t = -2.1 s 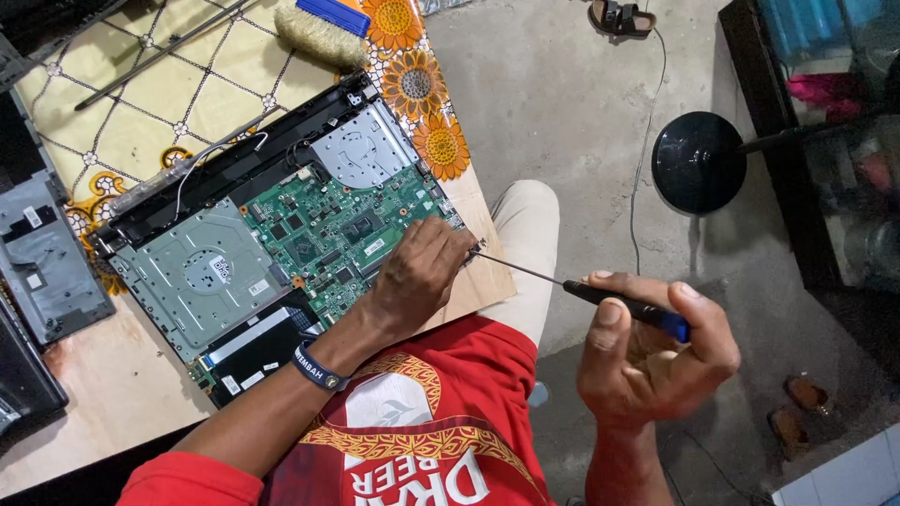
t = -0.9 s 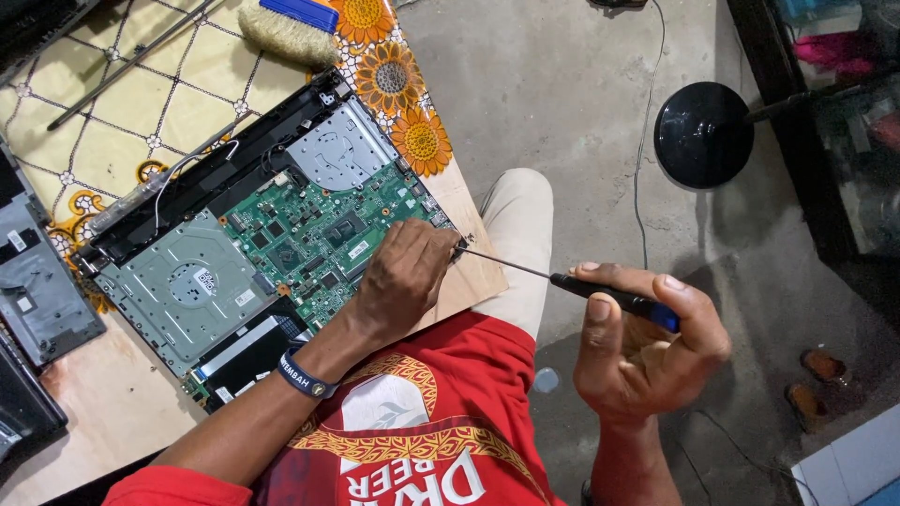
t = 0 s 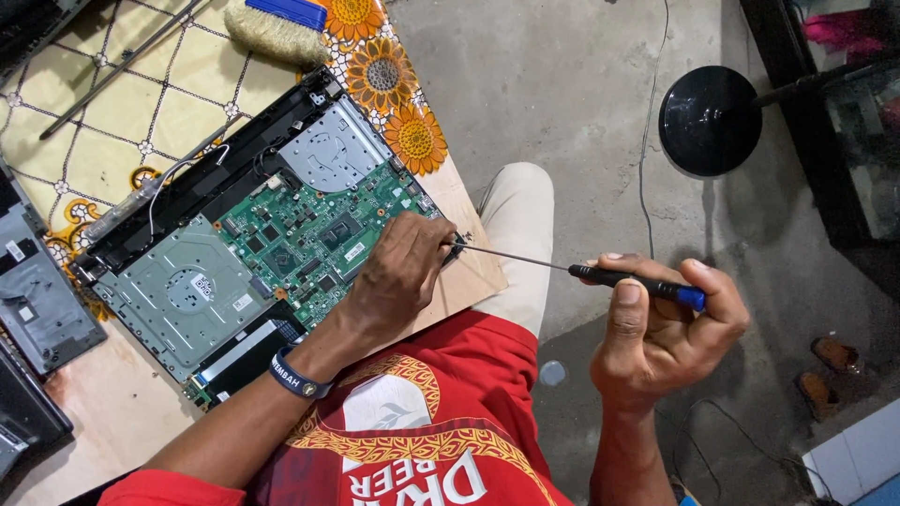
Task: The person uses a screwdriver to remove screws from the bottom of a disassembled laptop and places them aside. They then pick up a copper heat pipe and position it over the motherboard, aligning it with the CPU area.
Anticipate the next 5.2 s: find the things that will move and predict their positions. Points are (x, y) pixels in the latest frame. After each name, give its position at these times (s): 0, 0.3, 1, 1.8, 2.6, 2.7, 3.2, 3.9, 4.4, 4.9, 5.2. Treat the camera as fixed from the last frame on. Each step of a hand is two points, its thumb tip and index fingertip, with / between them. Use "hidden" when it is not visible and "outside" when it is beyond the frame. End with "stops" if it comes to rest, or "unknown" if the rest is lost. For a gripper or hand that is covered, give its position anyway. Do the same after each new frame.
black screwdriver with blue cap: (584, 271) (585, 272) (586, 274) (589, 274) (589, 285) (586, 287) (573, 289) (556, 295) (502, 279) (471, 245) (495, 257)
left hand: (436, 245)/(453, 237) (439, 245)/(446, 232) (442, 250)/(440, 239) (438, 251)/(439, 240) (445, 252)/(445, 240) (445, 252)/(444, 242) (444, 256)/(445, 241) (444, 253)/(444, 244) (437, 255)/(445, 228) (467, 251)/(479, 241) (483, 271)/(497, 286)
right hand: (636, 285)/(683, 275) (637, 285)/(685, 276) (641, 288)/(691, 279) (646, 289)/(693, 279) (643, 304)/(692, 300) (640, 305)/(688, 299) (616, 316)/(669, 318) (600, 323)/(654, 321) (517, 298)/(527, 270) (462, 272)/(457, 181) (410, 257)/(548, 287)

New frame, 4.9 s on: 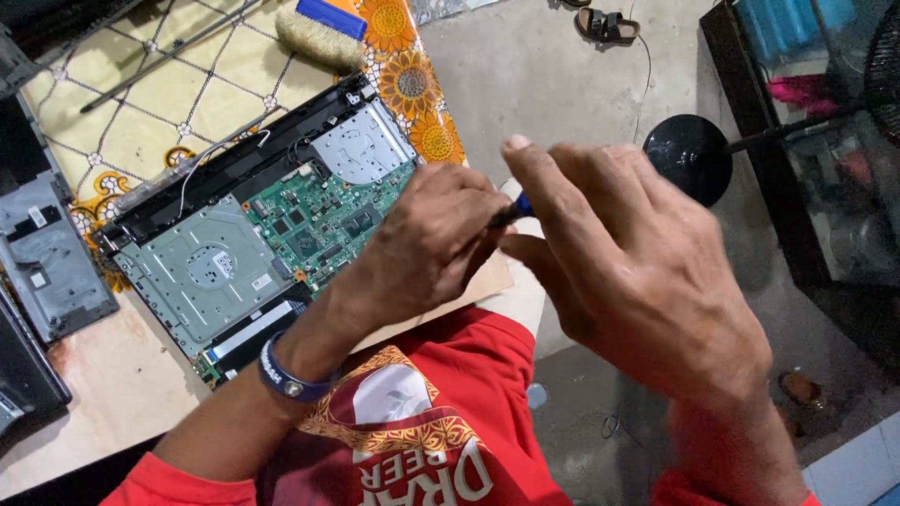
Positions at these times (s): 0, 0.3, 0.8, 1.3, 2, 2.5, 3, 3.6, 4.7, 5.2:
black screwdriver with blue cap: (509, 214) (528, 227) (546, 213) (547, 222) (550, 235) (554, 231) (558, 228) hidden (526, 232) (523, 282)
left hand: (498, 226)/(509, 218) (511, 245)/(526, 254) (530, 240)/(553, 216) (527, 250)/(546, 236) (523, 249)/(537, 248) (537, 250)/(539, 271) (543, 266)/(546, 217) (546, 255)/(551, 241) (432, 276)/(430, 204) (401, 279)/(397, 262)
right hand: (503, 234)/(517, 145) (457, 221)/(576, 249) (470, 207)/(598, 244) (472, 217)/(588, 254) (476, 246)/(587, 252) (484, 226)/(589, 251) (495, 219)/(616, 260) (498, 210)/(611, 260) (573, 207)/(627, 261) (606, 281)/(670, 363)

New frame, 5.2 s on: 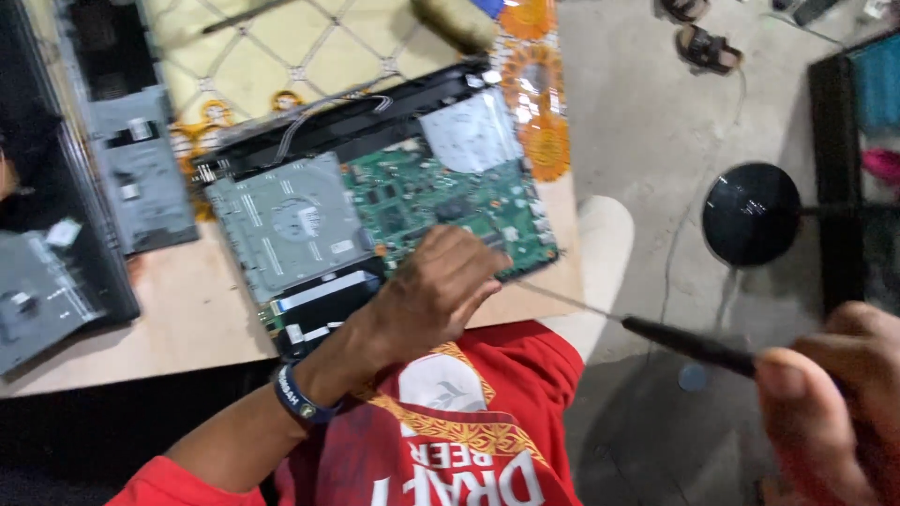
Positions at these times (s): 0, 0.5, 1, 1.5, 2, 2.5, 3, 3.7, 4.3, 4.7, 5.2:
black screwdriver with blue cap: (650, 330) (580, 294) (599, 288) (568, 276) (559, 279) (555, 275) (558, 273) (598, 274) (643, 274) (659, 280) (676, 298)
left hand: (497, 284)/(504, 269) (405, 321)/(412, 307) (289, 279)/(295, 282) (193, 250)/(196, 247) (112, 210)/(105, 197) (154, 212)/(143, 191) (135, 210)/(136, 190) (124, 183)/(125, 174) (158, 179)/(170, 181) (162, 153)/(165, 160) (346, 192)/(349, 183)
right hand: (772, 365)/(808, 463) (703, 261)/(683, 281) (708, 289)/(697, 327) (648, 273)/(631, 294) (636, 284)/(619, 303) (630, 279)/(615, 299) (633, 278)/(620, 294) (680, 292)/(650, 302) (730, 304)/(703, 301) (753, 318)/(718, 312) (779, 344)/(744, 322)

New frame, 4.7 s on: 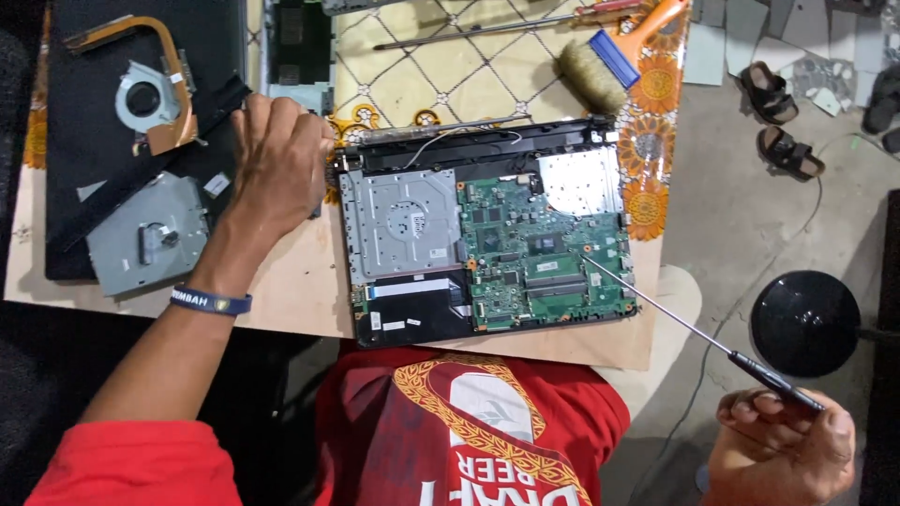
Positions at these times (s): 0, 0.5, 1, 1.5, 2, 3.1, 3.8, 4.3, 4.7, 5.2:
black screwdriver with blue cap: (734, 357) (749, 379) (757, 380) (796, 433) (793, 432) (795, 402) (794, 395) (798, 384) (791, 387) (803, 351)
left hand: (315, 137)/(314, 143) (463, 205)/(470, 198) (536, 277)/(541, 268) (620, 295)/(634, 307) (616, 290)/(631, 298) (625, 301)/(631, 304) (629, 307)/(629, 303) stops
right hand: (833, 417)/(793, 403) (859, 449)/(819, 419) (874, 451)/(837, 429) outside/(884, 498) outside/(881, 501) outside outside/(895, 447) (891, 433)/(895, 430) (875, 440)/(886, 435) (869, 362)/(876, 370)

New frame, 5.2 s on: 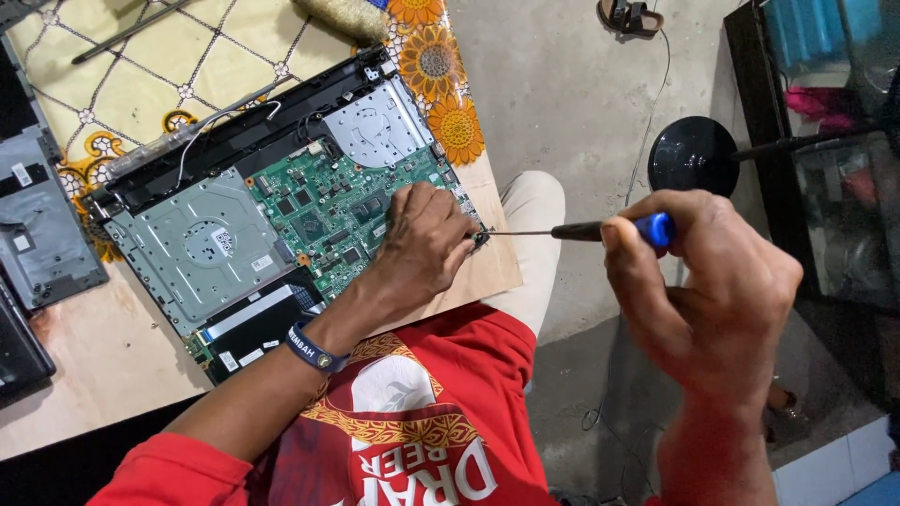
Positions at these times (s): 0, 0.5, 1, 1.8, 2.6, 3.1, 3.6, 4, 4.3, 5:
black screwdriver with blue cap: (570, 232) (585, 233) (587, 244) (554, 230) (552, 229) (550, 228) (558, 235) (552, 232) (547, 230) (533, 242)
left hand: (470, 243)/(469, 231) (608, 273)/(628, 211) (585, 261)/(612, 231) (544, 239)/(551, 235) (554, 263)/(581, 243) (543, 255)/(540, 248) (552, 266)/(574, 239) (551, 248)/(573, 259) (528, 260)/(554, 251) (551, 269)/(572, 233)
right hand: (618, 221)/(631, 224) (635, 214)/(649, 225) (596, 261)/(631, 194) (500, 237)/(604, 254) (542, 264)/(523, 230) (548, 260)/(547, 196) (507, 264)/(550, 188) (505, 233)/(616, 252) (537, 240)/(575, 237) (543, 208)/(624, 268)

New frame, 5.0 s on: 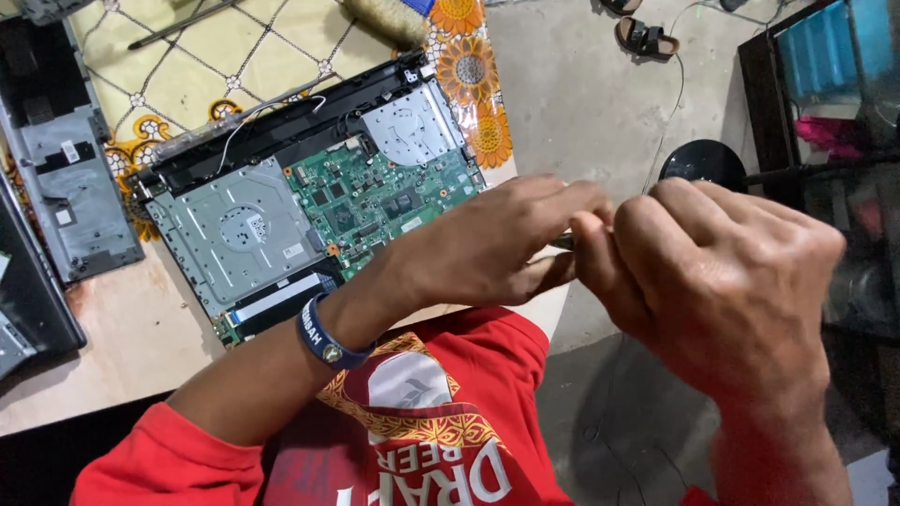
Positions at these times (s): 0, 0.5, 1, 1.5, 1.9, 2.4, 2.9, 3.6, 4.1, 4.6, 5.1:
black screwdriver with blue cap: (565, 240) (580, 240) (581, 241) (496, 237) (429, 234) (344, 230) (579, 206) (547, 279) (554, 283) (580, 285) (569, 287)
left hand: (579, 269)/(602, 234) (567, 272)/(617, 228) (573, 254)/(606, 238) (567, 256)/(597, 218) (348, 287)/(333, 246) (64, 201)/(71, 196) (111, 204)/(126, 211) (282, 295)/(287, 290) (317, 303)/(315, 297) (297, 287)/(297, 287) (319, 305)/(318, 304)
right hand: (580, 206)/(655, 266) (542, 236)/(627, 264) (594, 231)/(599, 226) (580, 234)/(574, 233) (510, 213)/(525, 221) (416, 229)/(450, 219) (670, 228)/(636, 230) (639, 281)/(639, 274) (648, 294)/(657, 287) (677, 295)/(684, 291) (668, 293)/(669, 294)

